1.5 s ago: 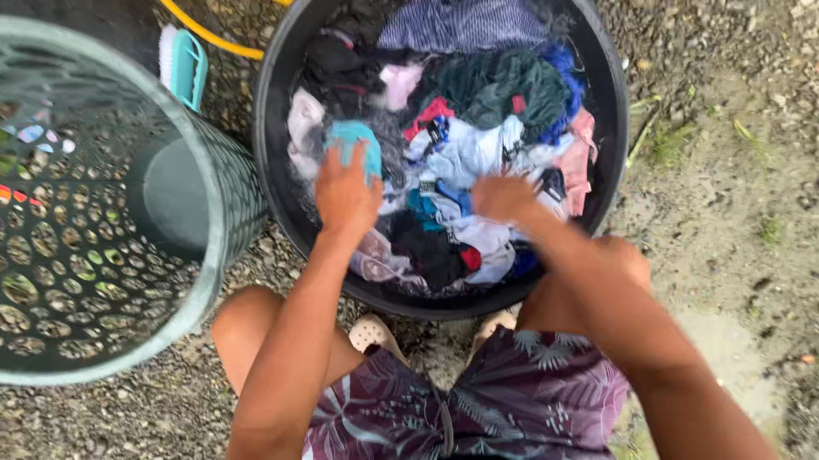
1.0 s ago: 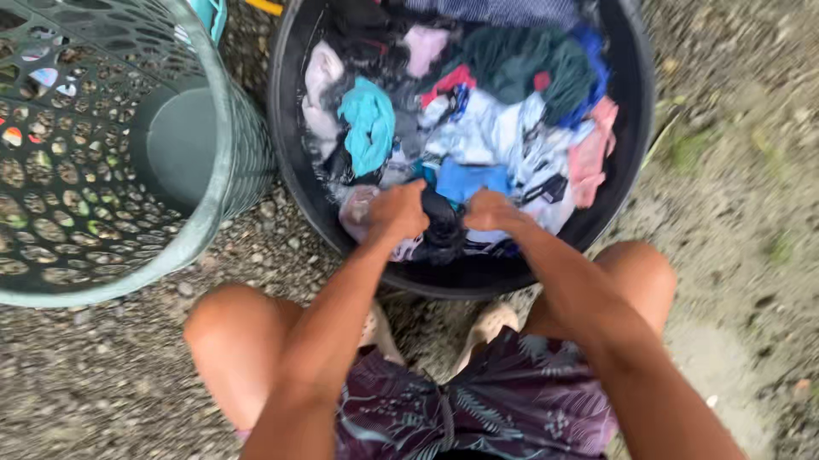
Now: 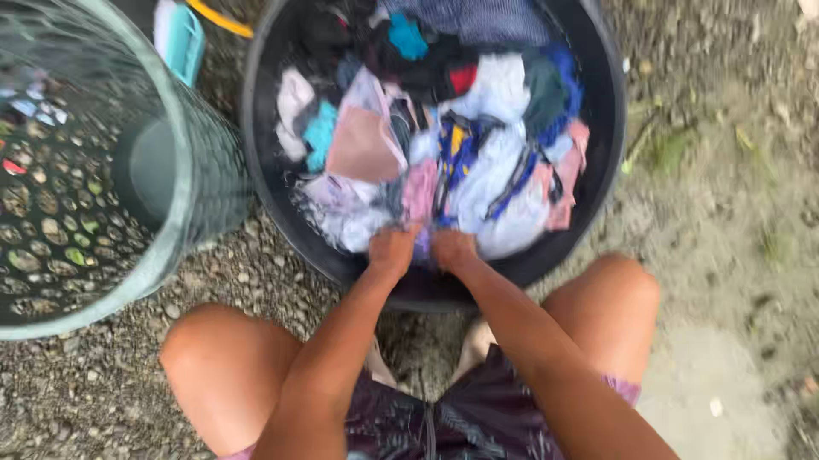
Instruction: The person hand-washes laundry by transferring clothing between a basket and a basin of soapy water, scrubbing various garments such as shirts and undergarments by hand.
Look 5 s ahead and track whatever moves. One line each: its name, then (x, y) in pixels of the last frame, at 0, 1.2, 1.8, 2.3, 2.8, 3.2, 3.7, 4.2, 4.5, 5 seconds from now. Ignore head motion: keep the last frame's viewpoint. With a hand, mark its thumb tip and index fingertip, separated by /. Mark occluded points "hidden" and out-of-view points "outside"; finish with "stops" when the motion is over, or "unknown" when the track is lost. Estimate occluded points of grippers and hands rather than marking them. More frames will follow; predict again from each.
purple garment: (424, 245) (429, 239) (442, 208) (461, 100) (451, 160) (475, 153) (462, 166) (422, 170) (152, 100) (155, 193)
left hand: (407, 220)/(418, 206) (419, 229)/(414, 224) (501, 143)/(472, 140) (376, 30)/(377, 46) (397, 150)/(430, 142) (420, 162)/(420, 132) (462, 206)/(447, 184) (417, 231)/(397, 199) outside (221, 197)/(217, 187)
right hand: (433, 234)/(440, 219) (433, 241)/(430, 234) (507, 167)/(475, 151) (504, 145)/(542, 77) (525, 149)/(475, 126) (507, 141)/(481, 123) (463, 141)/(442, 155) (406, 144)/(385, 155) (20, 74)/(4, 91) (319, 211)/(325, 200)

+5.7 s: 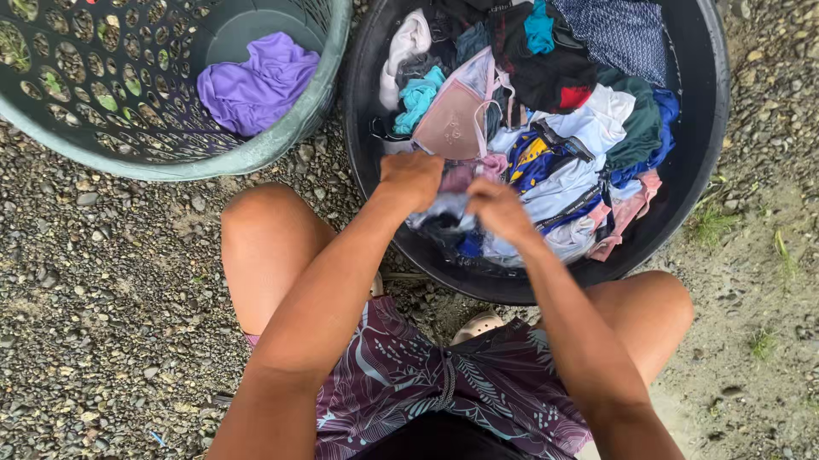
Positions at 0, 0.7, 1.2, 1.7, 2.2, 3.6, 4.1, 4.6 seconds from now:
grey-blue underwear with dark waistband: (444, 215) (467, 176) (444, 186) (638, 153) (456, 175) (574, 145) (541, 159) (570, 166)
left hand: (424, 189)/(436, 168) (442, 148)/(456, 130) (425, 215)/(429, 205) (555, 167)/(531, 145) (435, 215)/(432, 205) (517, 117)/(550, 126) (535, 110)/(541, 120) (591, 178)/(590, 156)
right hand: (472, 207)/(466, 203) (504, 178)/(497, 157) (448, 227)/(452, 217) (709, 163)/(748, 131) (461, 220)/(460, 204) (644, 161)/(656, 117) (592, 156)/(597, 129) (569, 147)/(548, 144)

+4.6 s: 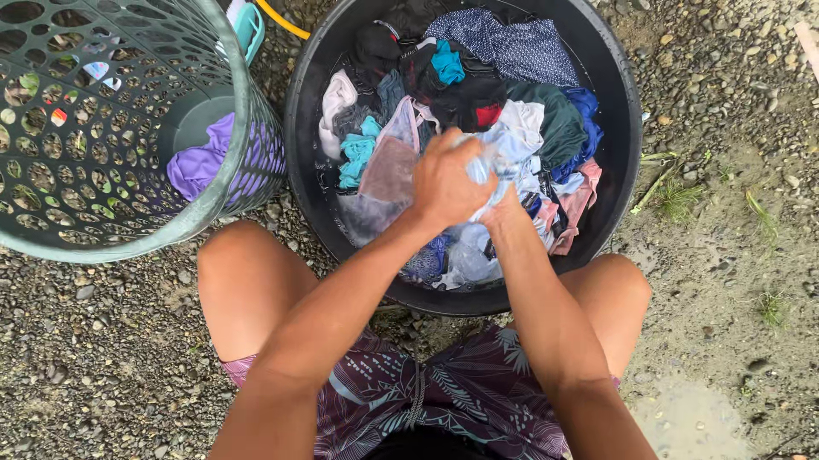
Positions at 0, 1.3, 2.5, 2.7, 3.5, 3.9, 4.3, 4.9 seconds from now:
grey-blue underwear with dark waistband: (493, 166) (197, 143) stops
pale blue, white and royal blue clothes: (467, 256) (467, 256) (502, 209) (510, 194) (429, 231) (424, 227) (441, 143) (414, 218)
left hand: (493, 173)/(485, 155) (87, 55)/(36, 32) (453, 245)/(446, 224) (412, 201)/(404, 164) (411, 251)/(407, 238) (420, 241)/(416, 235) (417, 140)/(397, 134) (416, 237)/(406, 232)
right hand: (488, 150)/(469, 152) (226, 17)/(219, 14) (538, 184)/(536, 165) (643, 159)/(626, 150) (431, 249)/(429, 242) (438, 246)/(440, 247) (499, 146)/(504, 130) (432, 238)/(425, 221)

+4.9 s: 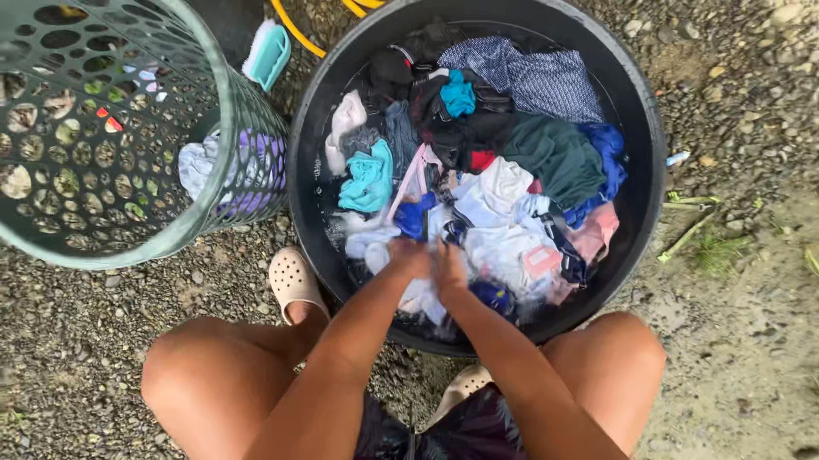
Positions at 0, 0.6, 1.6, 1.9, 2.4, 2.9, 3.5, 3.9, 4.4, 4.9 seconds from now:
pale blue, white and royal blue clothes: (425, 243) (503, 134) (530, 164) (512, 174) (533, 177) (460, 111) (225, 145) stops
white and blue yellow-spotted clothes: (496, 268) (496, 268) (496, 268) (496, 268) (496, 268) (496, 268) (496, 268) (488, 246) (470, 244) (623, 137)
left hand: (422, 267)/(413, 260) outside/(534, 8) (489, 117)/(530, 140) (479, 122)/(487, 132) (520, 211)/(518, 189) (407, 116)/(371, 82) (124, 30)/(124, 29) (469, 200)/(478, 181) (464, 203)/(471, 183) (474, 100)/(507, 107)
right hand: (441, 266)/(435, 248) (452, 241)/(479, 169) (621, 173)/(553, 131) (585, 165)/(546, 145) (522, 150)/(513, 155) (438, 69)/(389, 81) (176, 79)/(153, 54) (466, 274)/(472, 238) (453, 254)/(451, 233) (771, 96)/(721, 101)

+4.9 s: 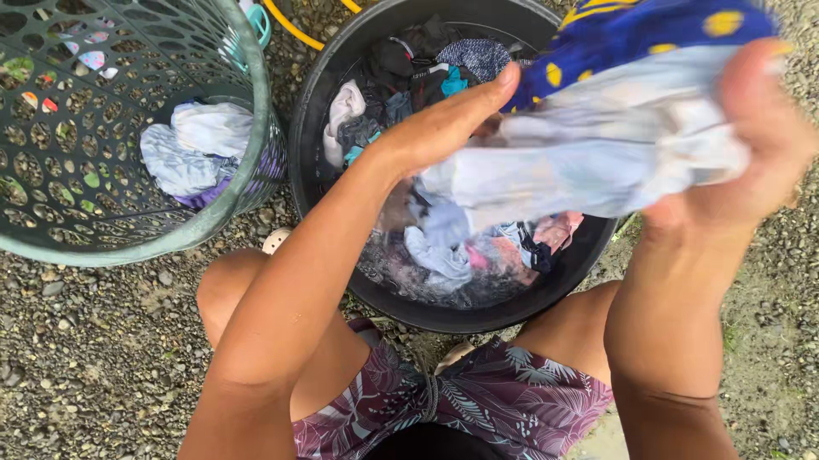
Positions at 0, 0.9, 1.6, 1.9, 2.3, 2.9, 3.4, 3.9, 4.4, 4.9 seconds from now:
white and blue yellow-spotted clothes: (601, 128) (424, 240) (540, 149) (484, 162) (507, 156) (505, 153) (533, 183) (477, 261) (236, 28) (212, 138)
black garment with red patch: (467, 120) (467, 120) (467, 120) (467, 120) (467, 120) (467, 120) (467, 120) (467, 120) (462, 129) (455, 140)
teal cloth: (453, 82) (453, 82) (453, 82) (453, 82) (453, 82) (453, 82) (453, 82) (453, 82) (456, 90) (460, 101)
left hand: (510, 82)/(518, 95) (412, 252)/(407, 247) (605, 63)/(598, 100) (450, 122)/(440, 151) (482, 128)/(496, 131) (483, 103)/(509, 111) (567, 211)/(562, 192) (493, 294)/(495, 286) (157, 11)/outside (360, 112)/(358, 68)
right hand: (729, 83)/(695, 87) (415, 246)/(426, 239) (484, 212)/(494, 176) (528, 189)/(555, 144) (587, 164)/(569, 124) (573, 133)/(545, 114) (532, 155)/(505, 147) (451, 237)/(450, 227) outside (443, 118)/(457, 85)

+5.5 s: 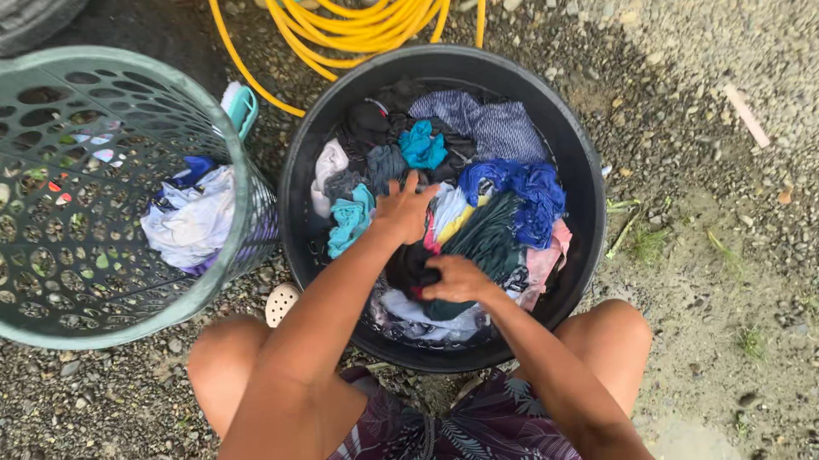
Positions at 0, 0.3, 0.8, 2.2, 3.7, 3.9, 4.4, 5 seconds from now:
black garment with red patch: (416, 271) (405, 292) stops
dark green garment: (484, 249) (480, 257) (453, 318) stops
royal blue garment: (525, 194) (522, 200) (537, 207) stops
black shirt with red-orange logo: (371, 125) (371, 125) (371, 125) (449, 205) (394, 175) (394, 174) (404, 179) (404, 179)
light blue underwear: (448, 208) (448, 208) (448, 208) (448, 208) (448, 208) (448, 208) (452, 228) (458, 224)
left hand: (416, 230)/(435, 188) (414, 249)/(414, 206) (413, 256)/(401, 232) (433, 201)/(446, 180) (430, 240)/(444, 181) (433, 225)/(447, 181) (429, 232)/(416, 217) (459, 265)/(457, 242)
right hand: (428, 296)/(432, 271) (404, 307)/(402, 290) (455, 181)/(450, 133) (437, 315)/(432, 268) (468, 240)/(488, 192) (472, 226)/(485, 202) (490, 230)/(493, 214) (472, 261)/(469, 239)

